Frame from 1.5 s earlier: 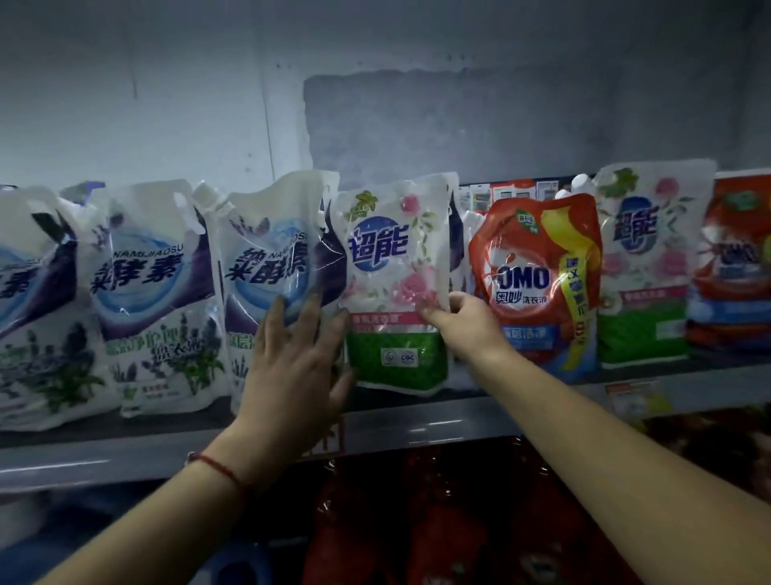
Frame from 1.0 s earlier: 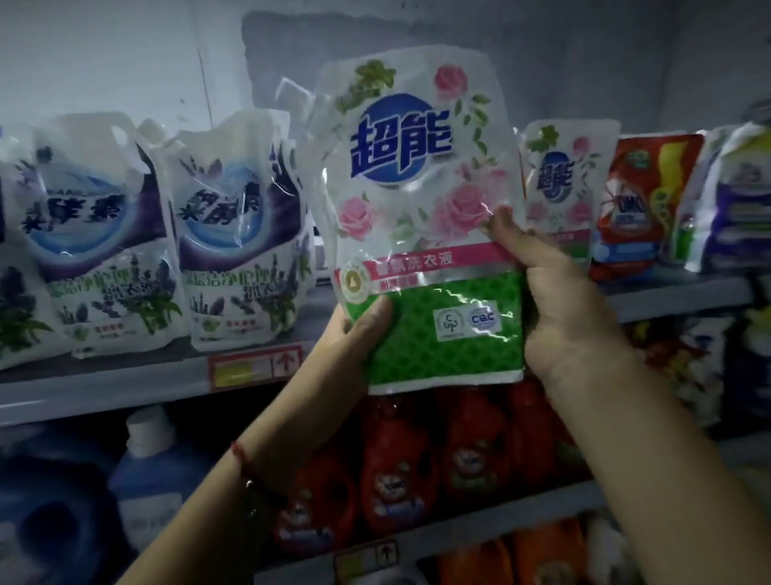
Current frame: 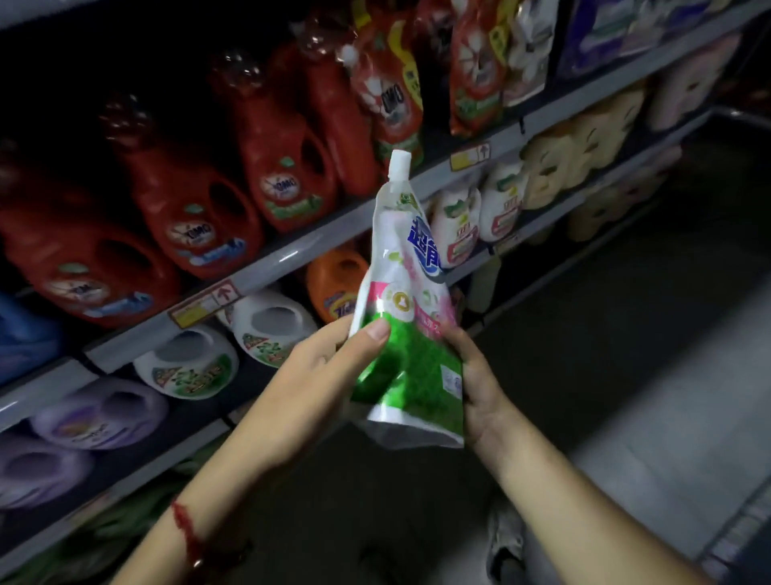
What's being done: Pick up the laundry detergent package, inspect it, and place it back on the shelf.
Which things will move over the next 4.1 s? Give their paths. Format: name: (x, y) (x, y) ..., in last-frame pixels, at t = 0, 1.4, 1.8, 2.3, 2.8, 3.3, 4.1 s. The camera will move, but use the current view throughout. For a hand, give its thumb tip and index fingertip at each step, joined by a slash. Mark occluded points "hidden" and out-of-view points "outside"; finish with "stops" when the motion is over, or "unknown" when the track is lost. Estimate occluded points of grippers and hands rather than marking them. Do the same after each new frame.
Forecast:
white and green rose-print Chaoneng detergent pouch: (407, 320) (508, 257) (491, 245) (406, 41) outside outside outside
right hand: (417, 331)/(379, 333) (505, 307)/(495, 209) (541, 278)/(520, 241) (522, 14)/outside outside outside outside

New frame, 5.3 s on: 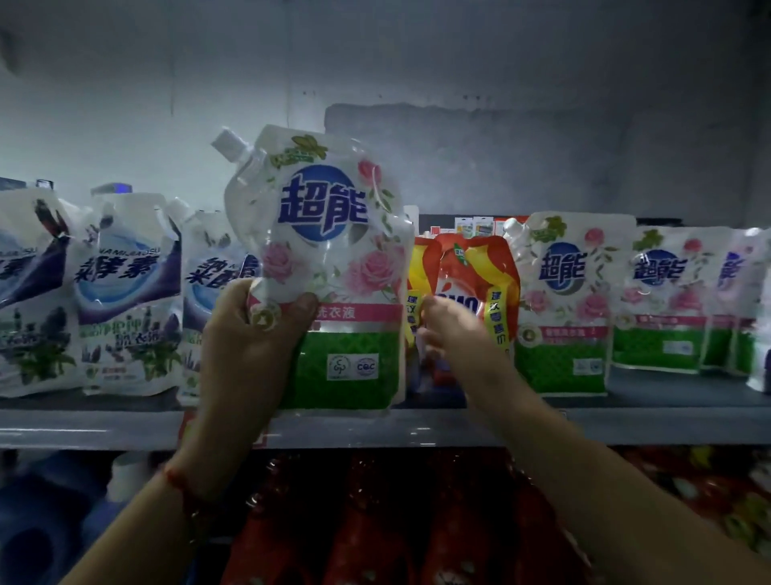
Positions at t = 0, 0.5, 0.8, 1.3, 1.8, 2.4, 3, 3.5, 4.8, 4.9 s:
white and green rose-print Chaoneng detergent pouch: (331, 271) (578, 298) (692, 274) (661, 309) (652, 306) (653, 311) (680, 314) (679, 347) stops
red OMO detergent pouch: (416, 308) (374, 315) stops
white and green rose-print Chaoneng detergent pouch: (566, 304) (566, 304) (566, 304) (566, 304) (566, 304) (566, 304) (581, 300) (575, 308) (587, 307) (587, 307)
left hand: (309, 296)/(291, 293) (597, 327)/(566, 307) (753, 305)/(702, 286) (719, 346)/(695, 318) (680, 367)/(662, 299) (694, 350)/(663, 293) (670, 337)/(631, 286) (622, 349)/(571, 295) (492, 374)/(465, 298) (483, 375)/(468, 296)
right hand: (421, 294)/(414, 300) (641, 274)/(627, 277) outside (756, 246)/(767, 215) (683, 221)/(685, 220) (689, 222)/(682, 228) (683, 230)/(670, 205) (593, 215)/(591, 221) (469, 240)/(464, 241) (475, 237)/(469, 237)

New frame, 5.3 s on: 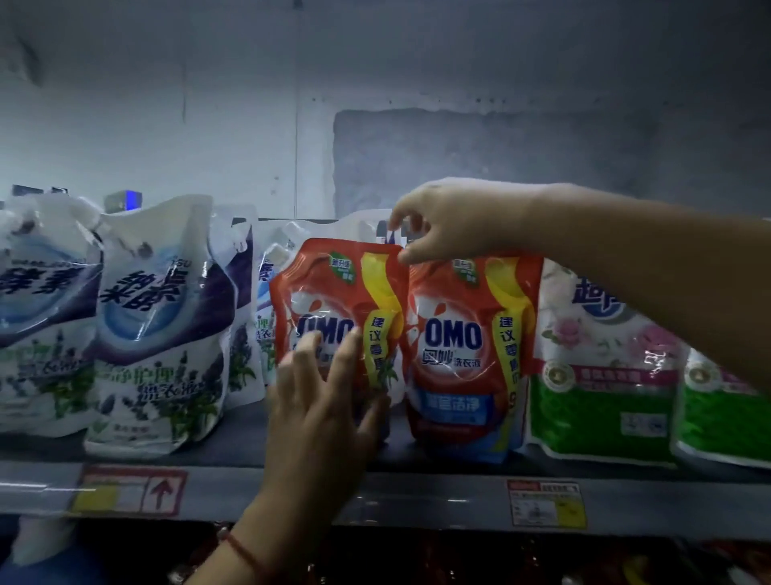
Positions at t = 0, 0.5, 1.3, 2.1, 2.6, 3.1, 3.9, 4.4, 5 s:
red OMO detergent pouch: (337, 338) (326, 337) (313, 342) (313, 342) hidden hidden hidden hidden hidden
left hand: (387, 403)/(353, 331) (350, 409)/(298, 312) (348, 497)/(334, 423) outside outside outside outside unknown
right hand: (395, 259)/(388, 229) (336, 244)/(304, 226) (359, 421)/(346, 360) outside outside outside outside unknown

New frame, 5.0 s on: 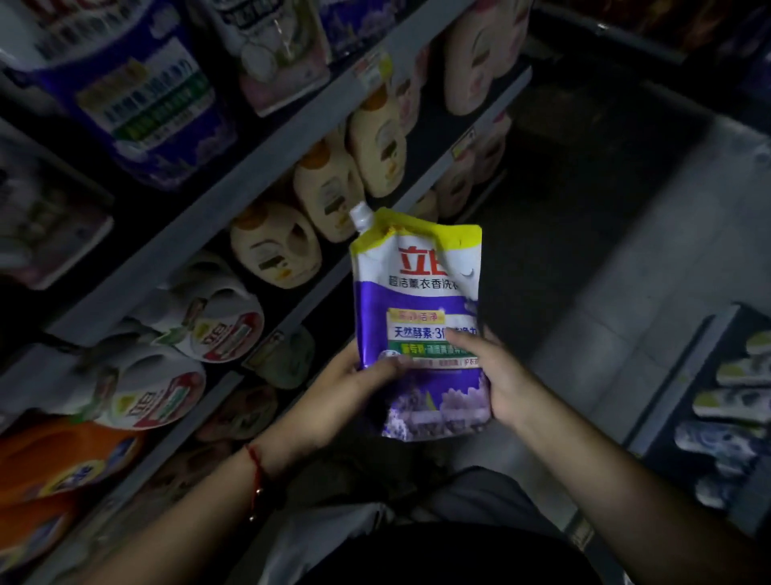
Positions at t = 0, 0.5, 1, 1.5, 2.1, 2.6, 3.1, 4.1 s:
purple, white and yellow Liby detergent pouch: (422, 328) (420, 312) (437, 303) (383, 312) hidden hidden hidden hidden
left hand: (413, 359)/(415, 334) (399, 313)/(448, 325) (423, 328)/(427, 321) (354, 343)/(369, 274) unknown
right hand: (438, 340)/(437, 319) (422, 342)/(427, 259) (464, 353)/(468, 271) (422, 296)/(444, 248) unknown

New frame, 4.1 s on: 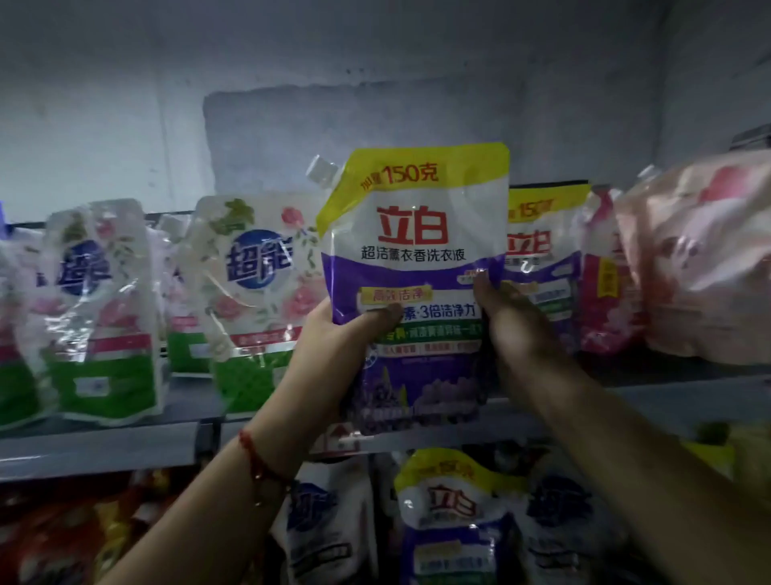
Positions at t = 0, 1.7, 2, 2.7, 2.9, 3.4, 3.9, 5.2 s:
purple, white and yellow Liby detergent pouch: (416, 287) (562, 280) (542, 288) (542, 289) (550, 282) stops
left hand: (397, 314)/(396, 298) (567, 196)/(550, 137) (570, 174)/(554, 172) (557, 176)/(535, 185) (542, 226)/(545, 166) (567, 300)/(547, 246) (745, 365)/(720, 297) outside
right hand: (473, 269)/(452, 279) (614, 249)/(630, 219) (611, 341)/(597, 342) (634, 354)/(635, 358) (638, 352)/(636, 355) (636, 319)/(626, 265) outside outside

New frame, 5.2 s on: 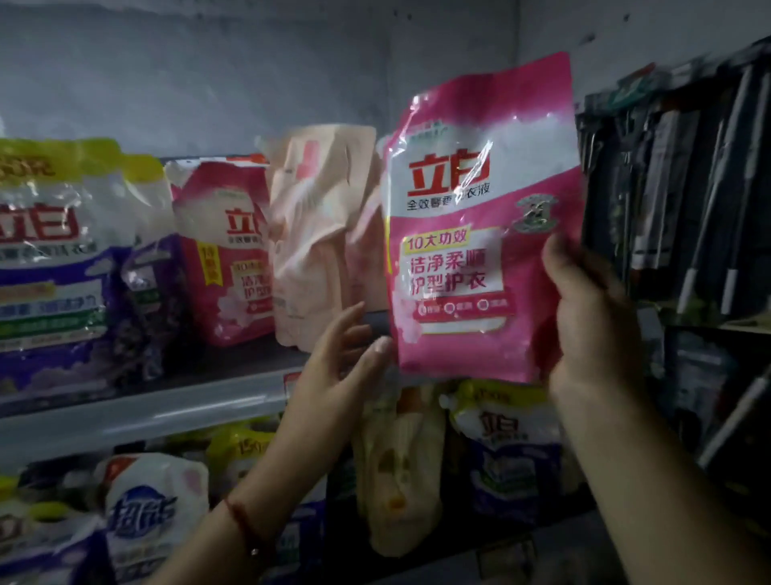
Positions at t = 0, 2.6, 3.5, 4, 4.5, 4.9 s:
bright pink Liby detergent pouch: (482, 229) outside outside outside (37, 366) (113, 293)
left hand: (395, 349)/(375, 311) outside outside outside outside (56, 309)/(61, 295)

